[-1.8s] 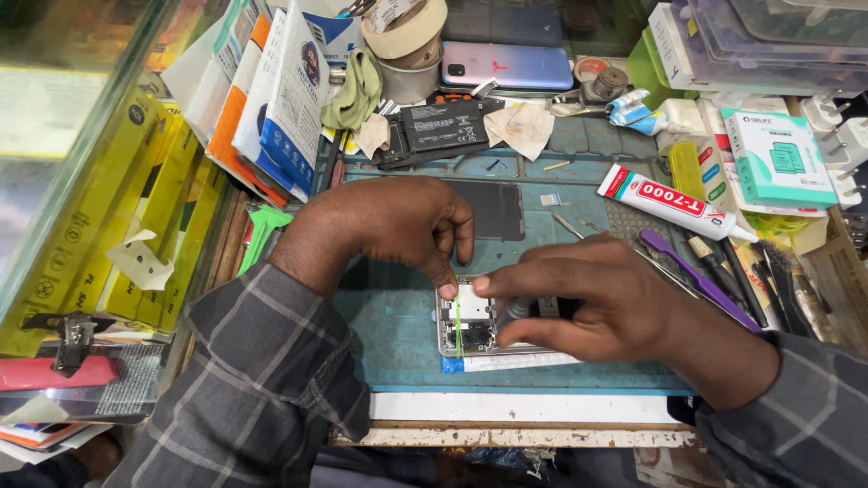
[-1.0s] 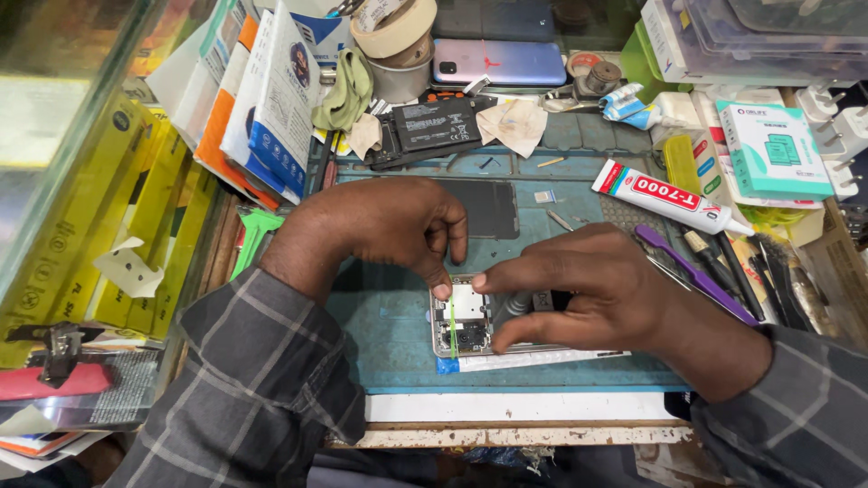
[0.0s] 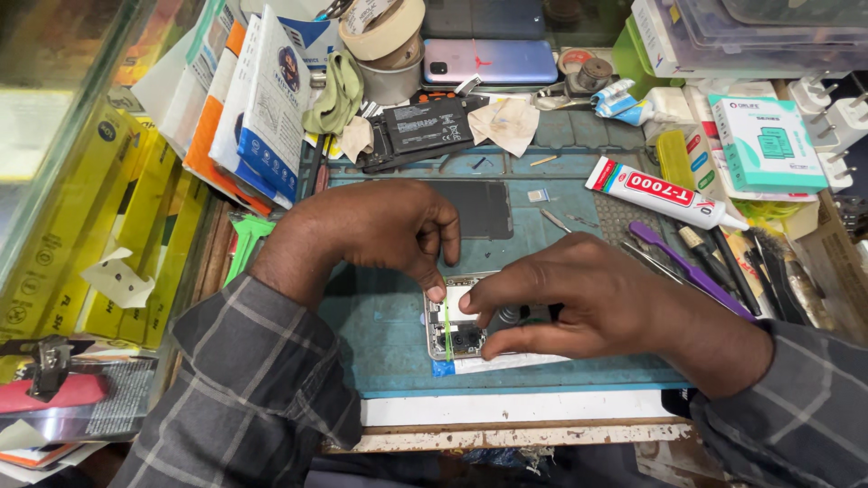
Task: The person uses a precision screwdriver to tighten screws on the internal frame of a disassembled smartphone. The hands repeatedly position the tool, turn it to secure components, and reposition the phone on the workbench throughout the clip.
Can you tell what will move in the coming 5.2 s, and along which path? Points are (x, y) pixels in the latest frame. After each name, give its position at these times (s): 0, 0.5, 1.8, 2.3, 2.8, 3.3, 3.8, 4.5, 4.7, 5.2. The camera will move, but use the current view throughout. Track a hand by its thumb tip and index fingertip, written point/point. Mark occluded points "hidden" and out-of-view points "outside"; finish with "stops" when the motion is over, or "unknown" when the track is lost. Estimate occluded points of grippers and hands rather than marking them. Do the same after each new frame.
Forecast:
grey precision screwdriver: (507, 313) (554, 217) (541, 193) (538, 194) (552, 181) (550, 185) (490, 312) (477, 325) (476, 322) (484, 311)
left hand: (430, 301)/(443, 261) (436, 301)/(444, 259) (464, 254)/(471, 233) (469, 253)/(482, 242) (483, 230)/(483, 222) (484, 244)/(490, 229) (432, 297)/(432, 265) stops
right hand: (499, 358)/(465, 297) (528, 260)/(528, 170) (526, 216)/(532, 142) (523, 220)/(532, 138) (533, 208)/(563, 129) (530, 213)/(568, 126) (486, 347)/(467, 282) (482, 357)/(458, 300) (484, 354)/(445, 299) (484, 346)/(447, 290)

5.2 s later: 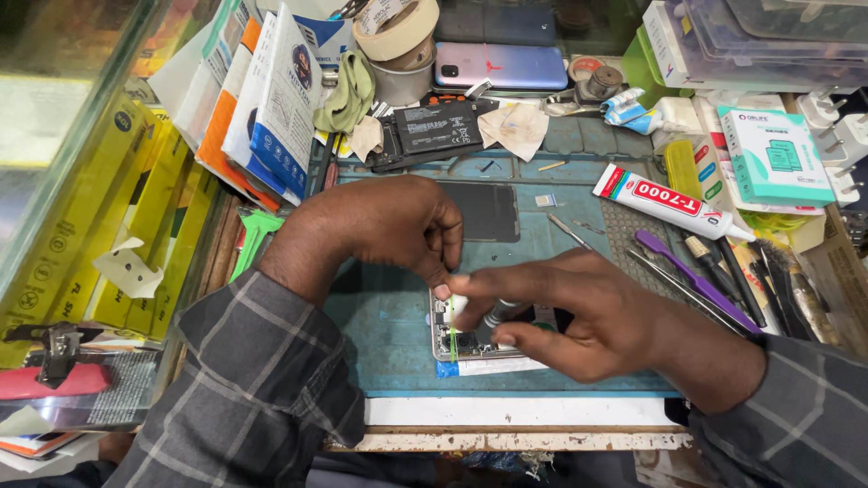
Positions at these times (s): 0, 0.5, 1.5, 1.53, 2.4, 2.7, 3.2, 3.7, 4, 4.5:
grey precision screwdriver: (499, 313) (497, 317) (507, 308) (512, 298) (550, 202) (548, 202) (552, 202) (547, 207) (553, 200) (559, 194)
left hand: (440, 300)/(443, 268) (440, 294)/(446, 267) (442, 301)/(445, 271) (442, 301)/(444, 271) (439, 278)/(442, 272) (465, 265)/(480, 256) (469, 266)/(484, 261) (470, 263)/(482, 258) (480, 266)/(492, 253) (498, 260)/(502, 248)
right hand: (498, 348)/(464, 291) (499, 350)/(466, 294) (505, 337)/(481, 271) (507, 326)/(485, 256) (531, 224)/(538, 149) (527, 227)/(536, 154) (530, 225)/(539, 152) (527, 231)/(533, 155) (533, 222)/(544, 149) (539, 215)/(557, 138)

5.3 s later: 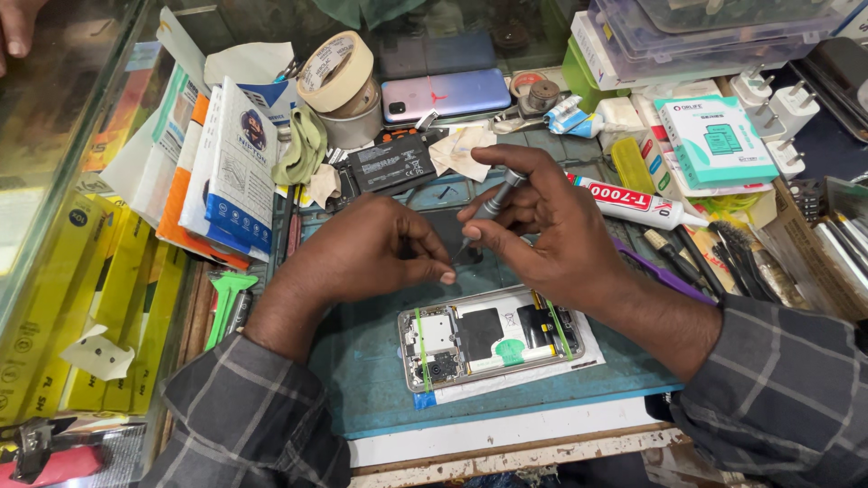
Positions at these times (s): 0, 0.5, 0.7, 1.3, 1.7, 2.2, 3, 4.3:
grey precision screwdriver: (491, 206) (502, 195) (502, 190) (521, 184) (659, 220) (669, 234) (617, 283) (591, 281)
left hand: (442, 280)/(446, 268) (446, 259)/(447, 248) (448, 250)/(450, 244) (475, 259)/(481, 239) (507, 380)/(486, 282) (498, 377)/(486, 290) stops
right hand: (475, 231)/(478, 155) (486, 218)/(498, 138) (493, 209)/(511, 128) (504, 212)/(522, 125) (639, 246)/(657, 158) (654, 259)/(679, 189) (615, 304)/(625, 246) (576, 313)/(577, 236)

